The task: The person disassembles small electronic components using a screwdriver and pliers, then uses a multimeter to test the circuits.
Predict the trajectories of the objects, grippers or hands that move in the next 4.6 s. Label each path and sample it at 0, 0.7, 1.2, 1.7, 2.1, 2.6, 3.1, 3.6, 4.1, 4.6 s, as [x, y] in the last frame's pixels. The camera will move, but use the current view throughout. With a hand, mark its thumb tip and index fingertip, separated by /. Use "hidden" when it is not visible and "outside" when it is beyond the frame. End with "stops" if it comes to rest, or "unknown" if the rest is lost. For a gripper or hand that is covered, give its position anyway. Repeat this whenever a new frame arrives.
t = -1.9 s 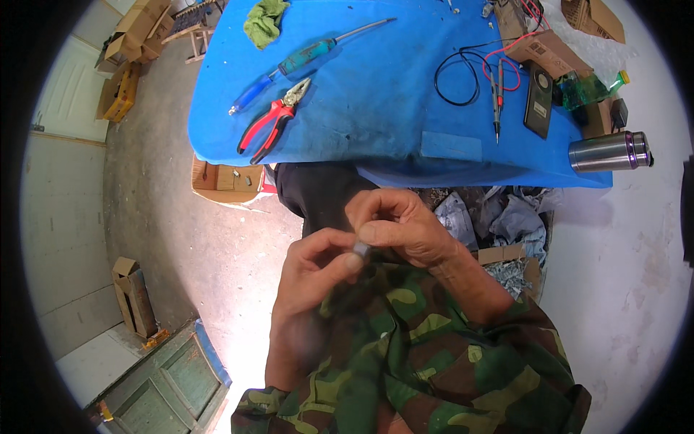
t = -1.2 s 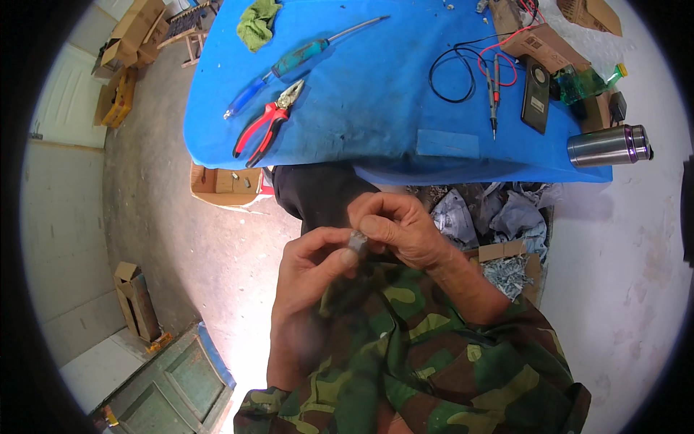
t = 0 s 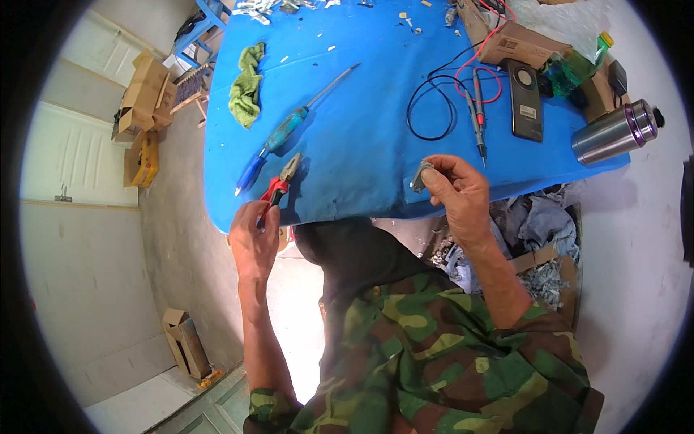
small silver cylindrical component: [421, 177] [406, 146] [398, 152] [394, 154] [393, 148] [389, 125] stops
red and black pliers: [279, 188] [369, 168] [369, 171] [367, 170] [367, 170] [365, 149] stops
left hand: [275, 213]/[268, 205] [354, 203]/[350, 195] [355, 202]/[341, 166] [355, 199]/[343, 161] [357, 199]/[344, 162] [359, 178]/[344, 142] [360, 179]/[336, 136] [367, 232]/[357, 212] [394, 253]/[388, 244] [394, 259]/[386, 252]
right hand: [426, 173]/[424, 164] [407, 157]/[408, 145] [404, 160]/[403, 144] [401, 163]/[397, 145] [402, 162]/[402, 137] [410, 159]/[409, 137] [412, 155]/[410, 137] [436, 147]/[436, 139] [483, 112]/[486, 113] [506, 131]/[503, 134]

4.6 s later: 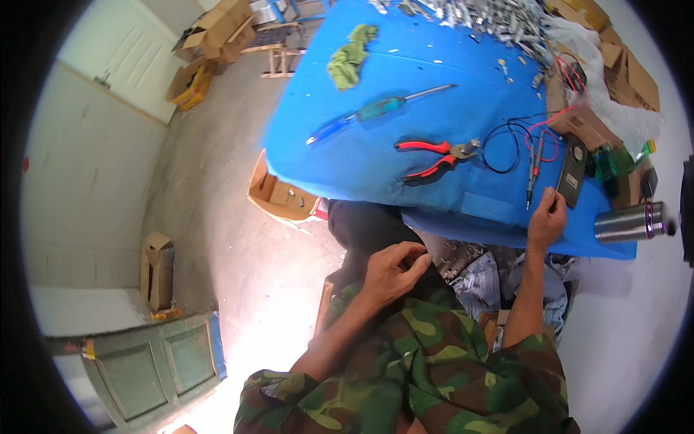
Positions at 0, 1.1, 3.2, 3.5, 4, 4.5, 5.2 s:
left hand: [428, 258]/[423, 250] [397, 282]/[397, 279] [389, 254]/[384, 258] [397, 255]/[392, 256] [411, 244]/[409, 245] [500, 217]/[492, 206] [517, 190]/[501, 186]

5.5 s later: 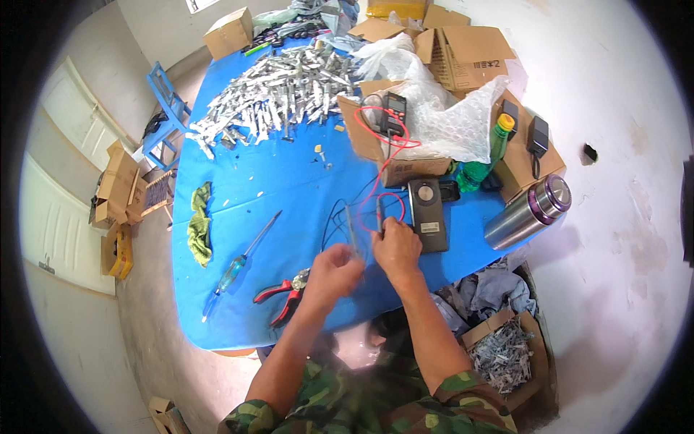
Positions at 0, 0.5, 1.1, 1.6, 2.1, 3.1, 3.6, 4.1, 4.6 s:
gray multimeter probe with black lead: [352, 241] [261, 223] [257, 234] [257, 241] [254, 239] stops
gray multimeter probe with red lead: [381, 226] [381, 253] [365, 272] [356, 273] stops
left hand: [360, 261]/[359, 260] [278, 234]/[282, 228] [279, 233]/[289, 243] [288, 240]/[296, 248] [288, 240]/[296, 248] [288, 244]/[296, 252] stops
right hand: [377, 231]/[387, 232] [373, 256]/[374, 253] [372, 268]/[367, 270] [363, 270]/[361, 268] stops

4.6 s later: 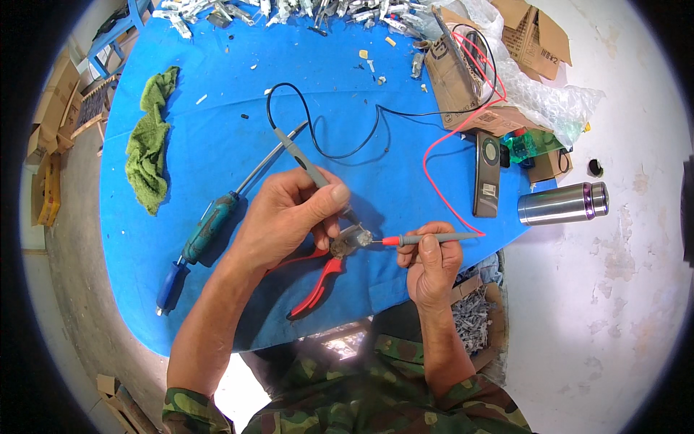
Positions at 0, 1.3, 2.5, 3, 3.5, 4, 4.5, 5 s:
gray multimeter probe with black lead: [317, 176] [320, 179] [296, 168] [300, 174] [303, 182] [307, 185] [307, 185] hidden
left hand: [345, 185]/[341, 201] [347, 186]/[340, 203] [317, 166]/[312, 189] [334, 194]/[324, 186] [344, 205]/[339, 194] stops

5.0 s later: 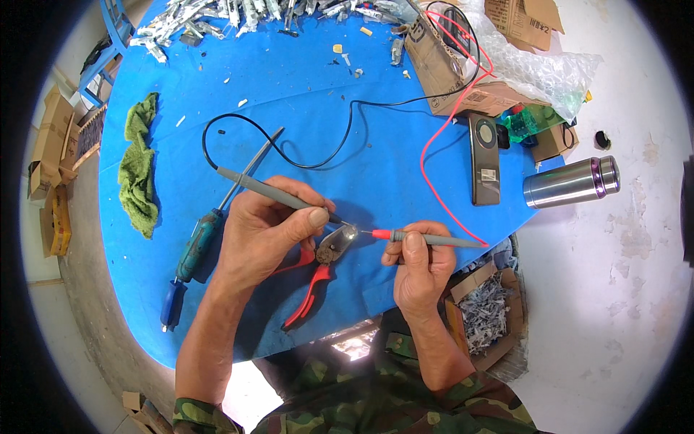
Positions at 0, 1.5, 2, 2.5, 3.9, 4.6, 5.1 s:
gray multimeter probe with black lead: hidden [282, 198] [284, 199] [284, 199] [284, 199] [275, 188] [275, 159]
right hand: [410, 235]/[406, 230] [409, 237]/[403, 233] [409, 238]/[402, 233] [409, 239]/[402, 234] [407, 240]/[402, 235] [415, 237]/[404, 237] [395, 231]/[387, 236]

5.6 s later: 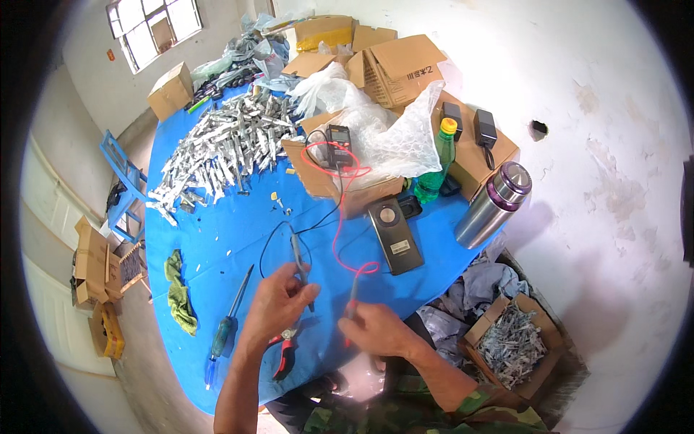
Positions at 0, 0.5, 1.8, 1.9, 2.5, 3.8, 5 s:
small silver cylindrical component: hidden hidden [290, 319] [289, 319] [314, 387] [322, 396] [325, 406]
gray multimeter probe with black lead: [300, 269] [328, 258] [336, 263] stops
gray multimeter probe with red lead: [352, 306] [354, 293] [352, 273] stops
left hand: [315, 288]/[305, 270] [335, 267]/[320, 247] [294, 324]/[286, 313] [293, 324]/[286, 315] [319, 392]/[312, 375] [334, 413]/[317, 392] [308, 407]/[313, 396]
right hand: [341, 322]/[351, 325] [350, 315]/[361, 301] [338, 328]/[337, 324] [338, 328]/[337, 324] [330, 394]/[320, 370] [334, 402]/[328, 386] [338, 410]/[330, 394]

